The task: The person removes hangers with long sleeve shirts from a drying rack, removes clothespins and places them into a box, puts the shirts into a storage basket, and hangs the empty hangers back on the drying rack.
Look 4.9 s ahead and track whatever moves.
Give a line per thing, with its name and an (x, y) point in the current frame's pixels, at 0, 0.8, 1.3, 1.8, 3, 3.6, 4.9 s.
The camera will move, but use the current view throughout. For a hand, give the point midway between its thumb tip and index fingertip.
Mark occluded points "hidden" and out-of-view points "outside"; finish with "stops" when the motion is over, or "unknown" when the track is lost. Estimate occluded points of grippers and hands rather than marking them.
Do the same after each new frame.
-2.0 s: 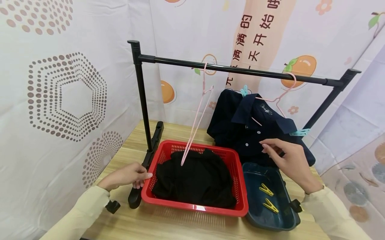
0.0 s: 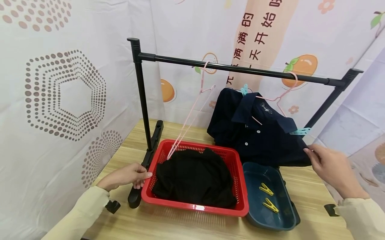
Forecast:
navy collared shirt: (261, 135) (261, 135) (260, 151) (244, 155) (222, 144) (208, 152) (219, 149)
pink hanger: (277, 101) (273, 94) (264, 113) (234, 128) (212, 114) (206, 123) (234, 117)
light blue clothespin: (301, 132) (308, 124) (299, 142) (268, 149) (247, 135) (240, 145) (258, 144)
light blue clothespin: (244, 89) (234, 89) (227, 107) (203, 126) (179, 117) (167, 126) (199, 109)
right hand: (310, 154) (324, 146) (315, 163) (283, 166) (262, 153) (256, 164) (268, 165)

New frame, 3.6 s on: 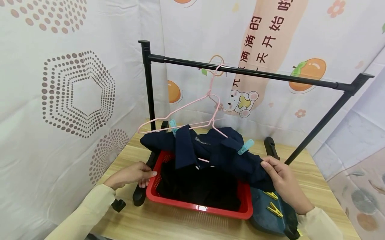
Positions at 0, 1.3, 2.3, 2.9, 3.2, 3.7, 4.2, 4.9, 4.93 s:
navy collared shirt: (214, 153) (224, 150) (227, 151) (230, 151) (233, 149) (232, 150) (234, 151) (231, 154) (231, 154)
pink hanger: (200, 111) (200, 111) (237, 103) (240, 103) (239, 101) (236, 102) (229, 104) (218, 102) (216, 102)
pink hanger: (212, 124) (240, 118) (243, 118) (250, 119) (254, 118) (253, 119) (255, 121) (252, 123) (252, 123)
light blue clothespin: (245, 147) (264, 147) (268, 149) (275, 150) (278, 148) (278, 151) (280, 150) (278, 154) (277, 154)
light blue clothespin: (173, 127) (205, 111) (208, 109) (216, 109) (220, 108) (219, 109) (220, 112) (216, 115) (215, 115)
left hand: (150, 180) (150, 180) (194, 121) (194, 121) (185, 119) (179, 119) (171, 123) (156, 117) (154, 118)
right hand: (261, 166) (274, 168) (279, 171) (285, 171) (288, 170) (288, 173) (292, 171) (289, 176) (288, 177)

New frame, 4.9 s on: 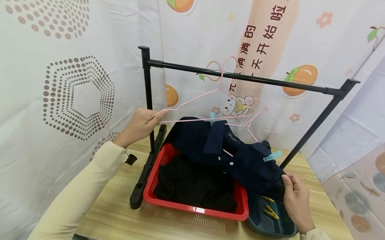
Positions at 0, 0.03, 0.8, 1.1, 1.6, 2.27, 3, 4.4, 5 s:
navy collared shirt: (227, 156) (227, 156) (223, 158) (220, 163) (210, 164) (204, 168) (204, 171) stops
pink hanger: (214, 105) (212, 105) (189, 111) (187, 109) (192, 110) stops
pink hanger: (248, 126) (248, 126) (238, 134) (230, 138) (213, 141) (203, 149) (200, 158) stops
light blue clothespin: (273, 156) (272, 157) (267, 161) (262, 164) (249, 164) (237, 169) (232, 174) (233, 180) (232, 178)
light blue clothespin: (212, 118) (212, 118) (202, 128) (192, 137) (175, 145) (167, 156) (167, 166) stops
left hand: (154, 120) (153, 120) (126, 127) (128, 133) (150, 156) (137, 179) (147, 181) stops
right hand: (283, 178) (283, 178) (280, 181) (274, 181) (262, 181) (250, 184) (247, 188) (234, 179) (235, 176)

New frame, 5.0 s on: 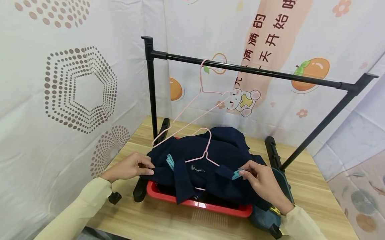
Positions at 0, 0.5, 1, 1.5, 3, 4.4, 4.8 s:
light blue clothespin: (237, 175) (242, 170) (243, 166) (249, 167) (271, 172) (279, 183) (277, 192)
right hand: (240, 174) (247, 169) (246, 166) (252, 166) (276, 170) (279, 183) (276, 191)

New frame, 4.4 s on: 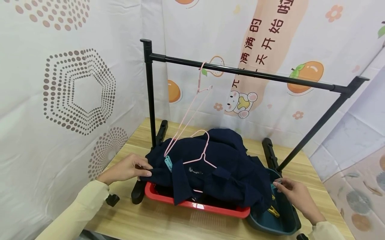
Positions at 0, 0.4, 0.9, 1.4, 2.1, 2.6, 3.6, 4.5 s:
navy collared shirt: (209, 170) (209, 170) (209, 170) (209, 170) (209, 170) (209, 170) (209, 171) (215, 149)
light blue clothespin: (276, 184) (274, 193) (274, 194) hidden hidden hidden hidden hidden
right hand: (276, 184) (273, 192) (273, 198) (272, 199) (274, 178) (257, 172) (224, 171) (195, 166)

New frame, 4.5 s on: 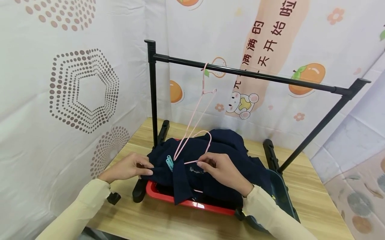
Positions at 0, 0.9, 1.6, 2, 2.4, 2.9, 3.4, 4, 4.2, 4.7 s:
navy collared shirt: (217, 149) (219, 162) (217, 164) (216, 164) (217, 163) (217, 164) (217, 164) (220, 163) (223, 163) (228, 162)
light blue clothespin: (170, 163) (170, 163) (170, 162) (170, 163) (170, 164) (171, 166) (172, 161) (176, 165) (180, 165) (189, 164)
right hand: (196, 166) (173, 161) (164, 167) (162, 168) (163, 168) (163, 165) (165, 164) (171, 166) (176, 166) (185, 165)

